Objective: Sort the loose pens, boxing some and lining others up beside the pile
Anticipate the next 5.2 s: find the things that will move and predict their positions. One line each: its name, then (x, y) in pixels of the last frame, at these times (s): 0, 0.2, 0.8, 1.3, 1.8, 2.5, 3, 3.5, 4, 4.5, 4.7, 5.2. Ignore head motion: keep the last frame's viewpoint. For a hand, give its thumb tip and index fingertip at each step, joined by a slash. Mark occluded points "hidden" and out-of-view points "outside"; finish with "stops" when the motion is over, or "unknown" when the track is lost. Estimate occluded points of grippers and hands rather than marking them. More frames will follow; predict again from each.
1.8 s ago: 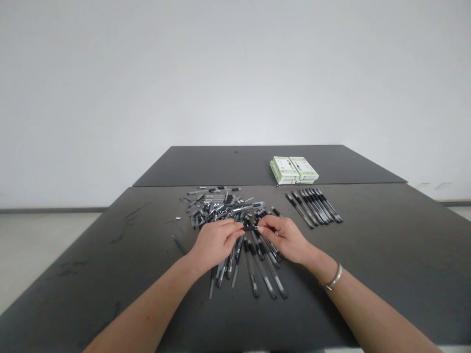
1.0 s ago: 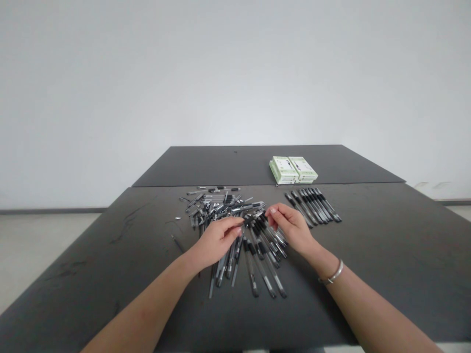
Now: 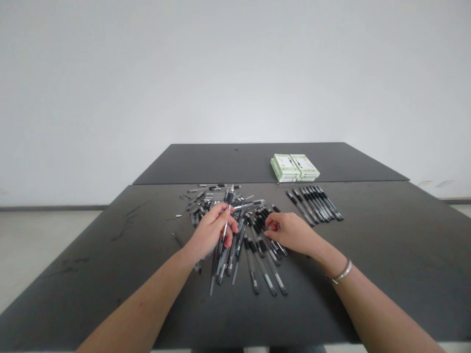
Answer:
black gel pen: hidden hidden hidden hidden (299, 234) (289, 241) (291, 238) (294, 234) (291, 234) (289, 234) (287, 235) (278, 233)
clear pen with black grip: (227, 213) (228, 212) (228, 213) (230, 211) (231, 214) (231, 215) (230, 215) (231, 214) (231, 214) (221, 207) (216, 204) (211, 204)
left hand: (233, 209)/(234, 212) (233, 209)/(234, 212) (234, 209)/(234, 213) (236, 210)/(234, 213) (238, 212)/(234, 217) (238, 213)/(236, 218) (239, 212)/(235, 217) (239, 213)/(235, 218) (238, 213)/(235, 218) (227, 203)/(226, 208) (221, 200)/(221, 204) (217, 198)/(217, 204)
right hand: (269, 232)/(267, 229) (265, 235)/(264, 232) (274, 250)/(267, 245) (266, 245)/(260, 239) (286, 215)/(284, 212) (281, 221)/(281, 215) (283, 227)/(279, 220) (284, 223)/(280, 219) (284, 227)/(277, 218) (281, 224)/(277, 217) (278, 222)/(276, 217) (251, 197)/(247, 196)

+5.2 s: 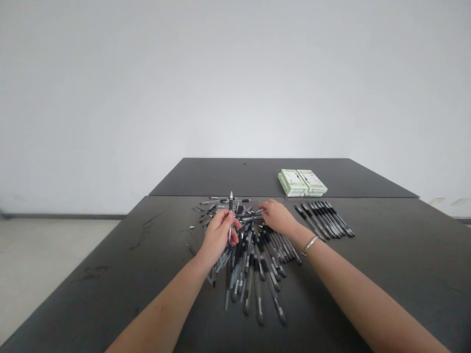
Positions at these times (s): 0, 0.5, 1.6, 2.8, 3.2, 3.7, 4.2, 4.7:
clear pen with black grip: (230, 217) (230, 216) (223, 213) (222, 213) (221, 212) (223, 211) (234, 215) (236, 216)
left hand: (237, 212)/(235, 217) (236, 212)/(235, 217) (228, 208)/(229, 214) (228, 207)/(228, 213) (225, 207)/(227, 214) (228, 207)/(227, 211) (238, 212)/(236, 215) (241, 215)/(238, 220)
right hand: (264, 211)/(259, 210) (247, 213)/(248, 213) (240, 215)/(235, 214) (232, 220)/(230, 222) (235, 222)/(233, 221) (245, 220)/(242, 218) (255, 231)/(252, 237) (254, 234)/(254, 231)

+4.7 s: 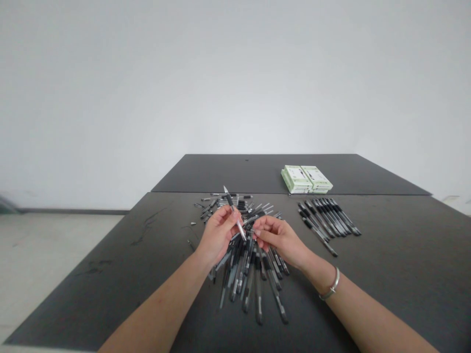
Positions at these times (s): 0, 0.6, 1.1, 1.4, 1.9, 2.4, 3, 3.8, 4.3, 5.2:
clear pen with black grip: (235, 213) (245, 227) (248, 226) (249, 227) (252, 225) (256, 224) (323, 237) (324, 224) stops
left hand: (241, 212)/(238, 217) (252, 226)/(258, 228) (253, 230)/(257, 238) (254, 231)/(261, 234) (254, 232)/(261, 232) (252, 229)/(258, 234) (250, 226)/(254, 230) (249, 221)/(248, 224) (254, 224)/(254, 224) (247, 221)/(249, 218)
right hand: (255, 231)/(255, 229) (281, 210)/(276, 206) (277, 215)/(273, 212) (270, 221)/(270, 218) (268, 222)/(266, 219) (269, 216)/(264, 212) (312, 226)/(314, 226) (271, 237)/(270, 231) (257, 242)/(259, 237) (264, 232)/(261, 228)

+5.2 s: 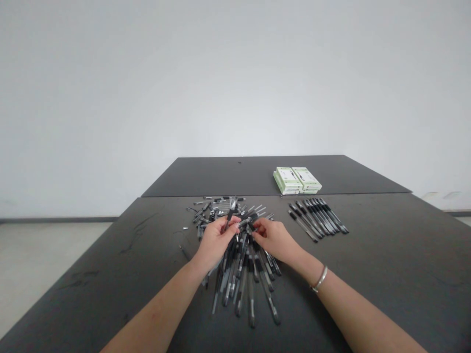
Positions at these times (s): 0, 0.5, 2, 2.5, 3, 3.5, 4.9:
black gel pen: (227, 223) (228, 225) (229, 226) (230, 228) (235, 229) (235, 230) (295, 214)
left hand: (238, 224)/(240, 221) (238, 226)/(241, 225) (243, 227)/(245, 224) (242, 228)/(244, 226) (245, 229)/(249, 234) (249, 231)/(253, 242) (234, 223)/(235, 217)
right hand: (255, 234)/(253, 230) (295, 213)/(294, 216) (250, 235)/(251, 234) (270, 216)/(269, 217) (302, 214)/(304, 217) (274, 206)/(268, 208) (291, 208)/(291, 210)

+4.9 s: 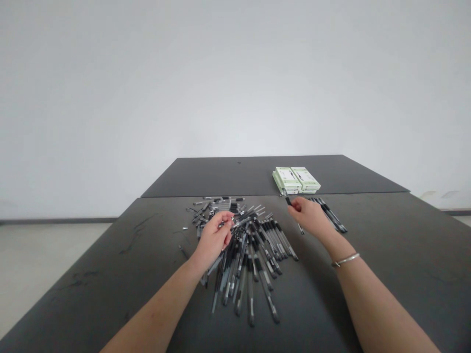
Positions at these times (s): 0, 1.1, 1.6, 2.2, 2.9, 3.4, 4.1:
black gel pen: (294, 213) (305, 225) (301, 224) stops
clear pen barrel: (232, 225) (234, 224) (234, 225) (231, 227) (237, 237) (230, 240) (228, 239)
left hand: (234, 221)/(234, 216) (234, 224)/(234, 220) (233, 225)/(235, 221) (238, 223)/(239, 220) (230, 215)/(232, 223) (228, 213)/(226, 223) (227, 212)/(226, 222)
right hand: (290, 207)/(290, 209) (296, 213)/(297, 215) (257, 236)/(261, 237) (254, 234)/(258, 239) (264, 217)/(261, 219) (252, 224)/(246, 224) (244, 222)/(243, 226)

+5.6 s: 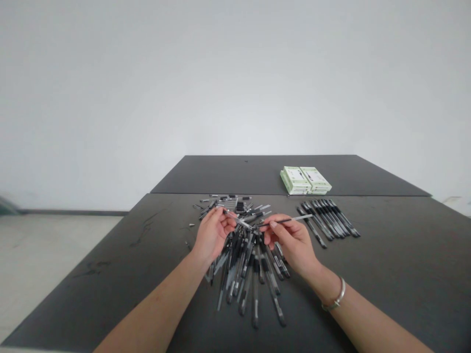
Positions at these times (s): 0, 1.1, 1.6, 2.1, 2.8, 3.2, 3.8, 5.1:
clear pen barrel: (237, 219) (241, 233) (243, 231) (242, 230) (245, 235) (248, 227) (247, 227) (250, 219)
thin ink refill: (287, 220) (289, 212) (283, 228) (286, 214) (280, 216) (267, 219) hidden hidden
left hand: (226, 206)/(227, 211) (253, 231)/(260, 230) (251, 230)/(256, 224) (251, 230)/(257, 224) (256, 236)/(264, 230) (254, 234)/(261, 229) (251, 228)/(256, 222) (252, 228)/(256, 221)
right hand: (270, 222)/(265, 224) (279, 217)/(271, 222) (280, 221)/(269, 226) (286, 210)/(274, 216) (272, 216)/(263, 224) (271, 218)/(265, 215) (263, 226)/(262, 229) (255, 241)/(253, 242)

